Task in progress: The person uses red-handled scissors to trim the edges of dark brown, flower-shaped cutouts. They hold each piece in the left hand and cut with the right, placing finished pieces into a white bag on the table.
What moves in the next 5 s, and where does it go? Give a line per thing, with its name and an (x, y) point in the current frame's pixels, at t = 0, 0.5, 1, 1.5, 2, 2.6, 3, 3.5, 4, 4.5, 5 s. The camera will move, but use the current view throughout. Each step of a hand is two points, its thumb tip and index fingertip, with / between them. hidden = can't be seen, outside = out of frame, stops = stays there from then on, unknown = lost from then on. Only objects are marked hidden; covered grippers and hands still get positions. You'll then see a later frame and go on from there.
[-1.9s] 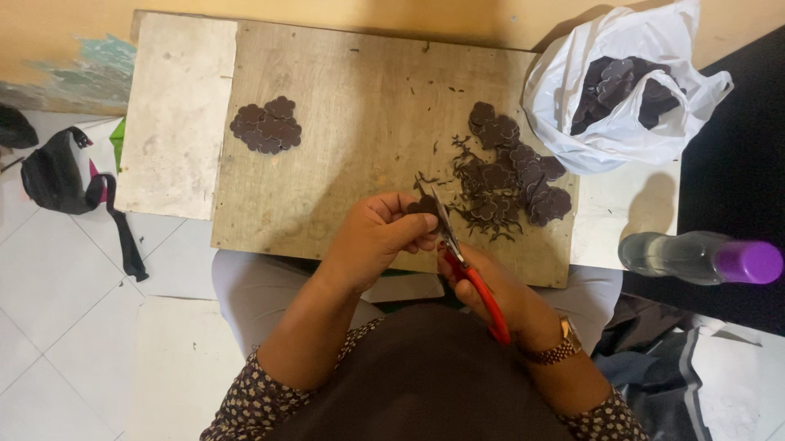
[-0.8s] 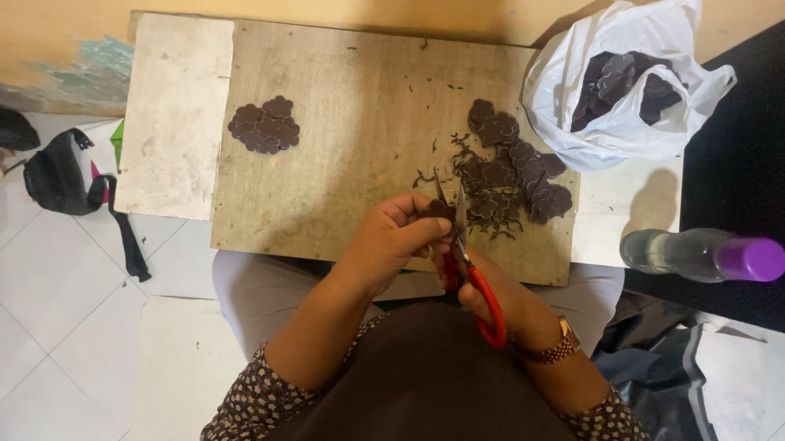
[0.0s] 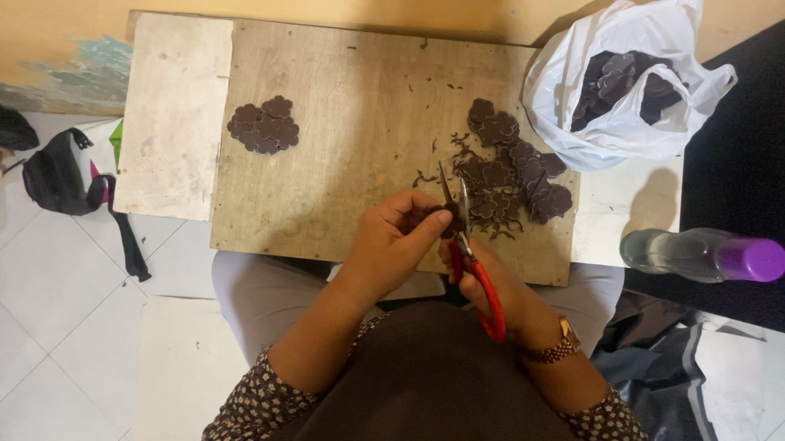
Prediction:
left hand: (446, 219)/(447, 219) (440, 222)/(440, 221) (439, 220)/(438, 219) (435, 222)/(436, 220) (433, 227)/(437, 226) (436, 225)/(442, 231) (439, 225)/(447, 232) (434, 225)/(441, 225) (434, 220)/(444, 215) stops
right hand: (463, 283)/(440, 260) (461, 282)/(435, 262) (462, 284)/(436, 267) (471, 284)/(436, 272) (477, 287)/(441, 277) (477, 290)/(439, 274) (483, 289)/(436, 266) (471, 287)/(437, 278) (460, 272)/(448, 275) (453, 268)/(454, 277) (452, 270)/(454, 281)

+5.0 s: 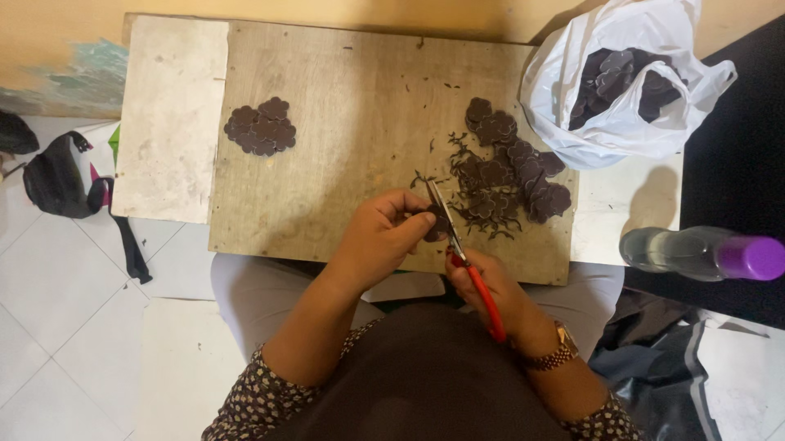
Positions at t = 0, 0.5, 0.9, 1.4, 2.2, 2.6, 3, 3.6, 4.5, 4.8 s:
red-handled scissors: (461, 256) (466, 256) (466, 258) (463, 258) (462, 258) (510, 233) (549, 220) stops
brown flower-shaped cutout: (435, 222) (435, 220) (426, 218) (424, 220) (423, 221) (426, 211) (392, 189) (289, 143) stops
left hand: (430, 217)/(433, 218) (433, 217)/(437, 213) (425, 215)/(428, 214) (426, 216)/(425, 219) (425, 216)/(426, 219) (411, 204)/(433, 201) (395, 189)/(395, 174) (309, 132)/(246, 104) (512, 200)/(486, 131) (508, 181)/(500, 143)
right hand: (452, 270)/(454, 282) (458, 266)/(461, 285) (464, 277)/(455, 284) (460, 281)/(458, 285) (457, 273)/(454, 287) (491, 228)/(485, 249) (535, 206)/(526, 226) (530, 205)/(526, 225) (525, 203)/(517, 223) (523, 201)/(517, 221)

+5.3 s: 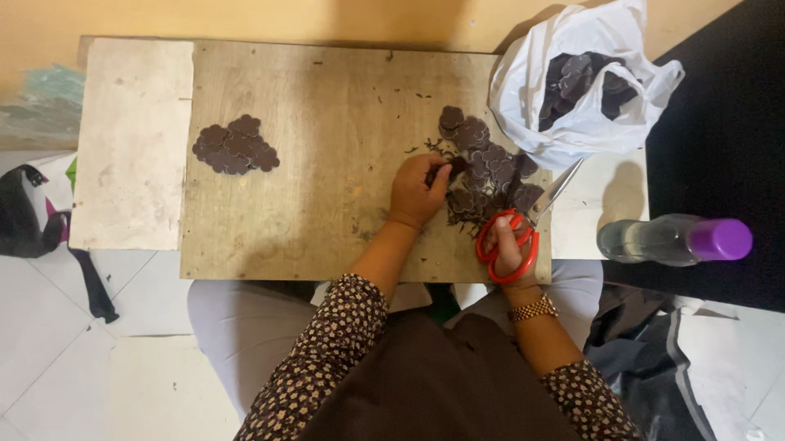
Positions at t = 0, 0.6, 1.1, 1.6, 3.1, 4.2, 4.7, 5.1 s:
red-handled scissors: (525, 227) (518, 229) (499, 236) (500, 238) (508, 223) (586, 103) (576, 133) (586, 155)
brown piece with flower outline: (446, 173) (454, 166) (413, 229) (419, 230) (421, 225) (454, 94) (467, 135) (461, 141)
left hand: (456, 157)/(449, 151) (467, 153)/(463, 148) (410, 216)/(402, 183) (412, 218)/(407, 210) (418, 206)/(412, 205) (430, 101)/(425, 85) (427, 128)/(436, 123) (415, 140)/(433, 113)
right hand: (498, 203)/(492, 224) (489, 208)/(483, 228) (476, 220)/(472, 230) (469, 210)/(466, 220) (475, 178)/(473, 189) (496, 93)/(525, 91) (529, 126)/(516, 125) (485, 156)/(522, 146)

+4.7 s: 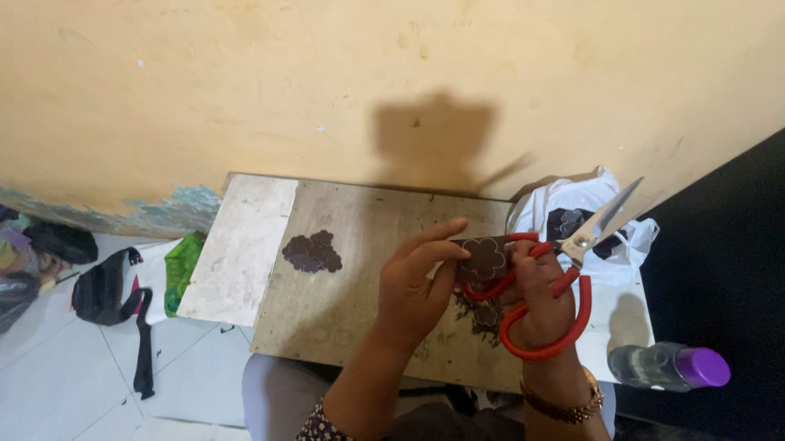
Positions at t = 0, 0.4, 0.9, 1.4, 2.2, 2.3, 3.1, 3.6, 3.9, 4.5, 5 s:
red-handled scissors: (562, 266) (571, 282) (559, 286) (481, 309) (486, 314) (484, 315) (477, 309) (475, 310) (475, 311) stops
brown piece with flower outline: (483, 260) (479, 263) (473, 258) (442, 237) (463, 245) (463, 247) (466, 250) (460, 250) (458, 251) (454, 250) (451, 251)
left hand: (456, 253)/(462, 250) (447, 260)/(460, 244) (458, 260)/(460, 256) (442, 244)/(441, 237) (465, 255)/(456, 256) (466, 257)/(458, 258) (465, 256)/(461, 259) (459, 258)/(455, 259) (456, 259)/(454, 260) (453, 260)/(448, 259) (452, 260)/(447, 257)
right hand: (528, 258)/(519, 256) (498, 276)/(524, 271) (500, 277)/(514, 275) (447, 326)/(450, 305) (478, 322)/(453, 318) (477, 324)/(454, 326) (472, 315)/(446, 330) (469, 316)/(445, 319) (468, 318)/(447, 320) (471, 323)/(452, 324) (469, 321)/(455, 329)

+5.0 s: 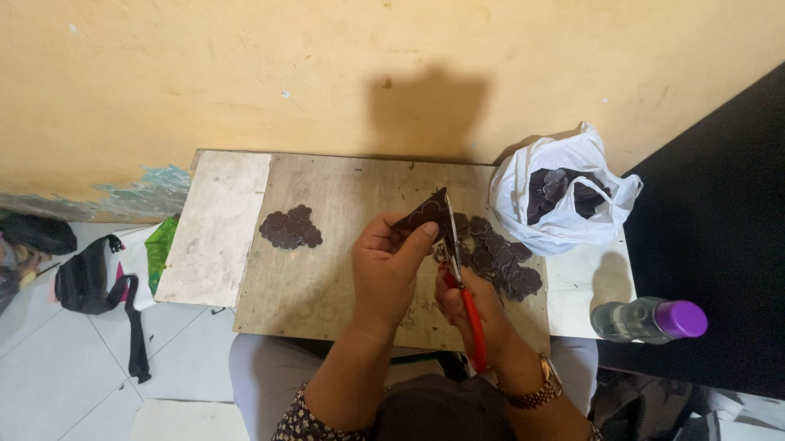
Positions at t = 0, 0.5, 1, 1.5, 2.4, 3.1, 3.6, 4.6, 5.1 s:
brown piece with flower outline: (427, 218) (420, 220) (419, 221) (426, 223) (430, 225) (432, 235) (448, 239) stops
left hand: (428, 227)/(423, 225) (423, 229)/(417, 225) (422, 228)/(419, 229) (429, 231)/(425, 231) (430, 231)/(429, 228) (437, 243)/(438, 240) (447, 247)/(446, 244) stops
right hand: (447, 289)/(436, 297) (445, 292)/(442, 302) (444, 294)/(443, 305) (450, 295)/(437, 303) (450, 300)/(440, 301) (460, 310)/(441, 303) (471, 309)/(438, 292) (472, 315)/(444, 307) (466, 298)/(448, 301)

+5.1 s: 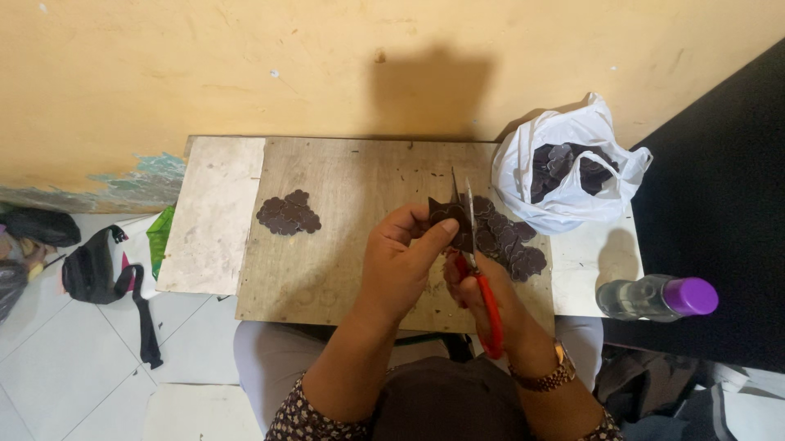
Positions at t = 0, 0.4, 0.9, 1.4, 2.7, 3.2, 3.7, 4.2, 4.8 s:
brown piece with flower outline: (450, 223) (448, 223) (439, 223) (433, 221) (427, 220) stops
left hand: (450, 224)/(453, 224) (447, 224)/(450, 222) (437, 225)/(442, 221) (430, 222)/(434, 218) (428, 221)/(431, 222) (424, 215)/(425, 210) (430, 219)/(431, 216) (433, 219)/(433, 220) (426, 220)/(427, 218)

